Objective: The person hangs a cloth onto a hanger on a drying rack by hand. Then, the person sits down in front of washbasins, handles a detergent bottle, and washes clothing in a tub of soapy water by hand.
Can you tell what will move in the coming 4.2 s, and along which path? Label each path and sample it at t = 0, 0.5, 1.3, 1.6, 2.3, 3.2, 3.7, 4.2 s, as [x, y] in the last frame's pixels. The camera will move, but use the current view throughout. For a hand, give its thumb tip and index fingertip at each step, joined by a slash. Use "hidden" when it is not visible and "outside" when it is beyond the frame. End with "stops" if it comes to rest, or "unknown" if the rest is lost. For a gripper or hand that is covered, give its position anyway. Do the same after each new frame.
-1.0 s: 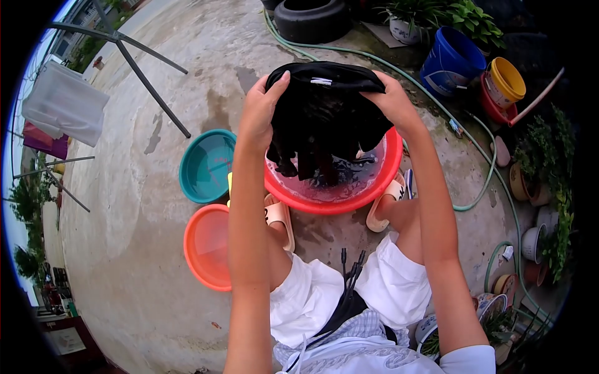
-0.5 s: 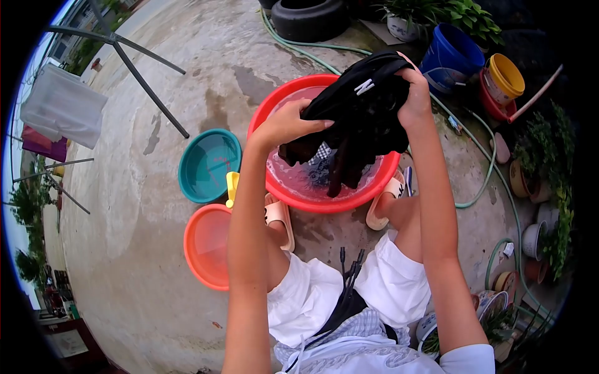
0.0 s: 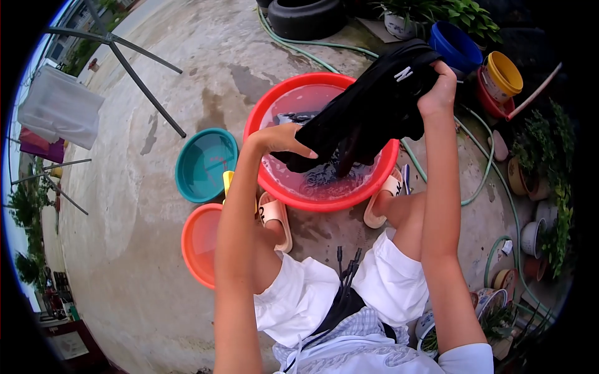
wet black garment: [365, 110] [341, 108] [309, 148] [311, 150] [324, 122] [313, 125] [312, 128] [309, 129]
left hand: [315, 156]/[313, 147] [252, 82]/[257, 82] [327, 109]/[329, 116] [316, 120]/[308, 116] [279, 114]/[277, 98] [268, 92]/[276, 85] [277, 108]/[273, 111] [261, 93]/[262, 103]
right hand: [430, 57]/[422, 51] [409, 88]/[404, 75] [316, 135]/[304, 107] [317, 129]/[313, 123] [349, 82]/[351, 70] [365, 95]/[370, 82] [370, 91]/[368, 76] [364, 89]/[362, 86]

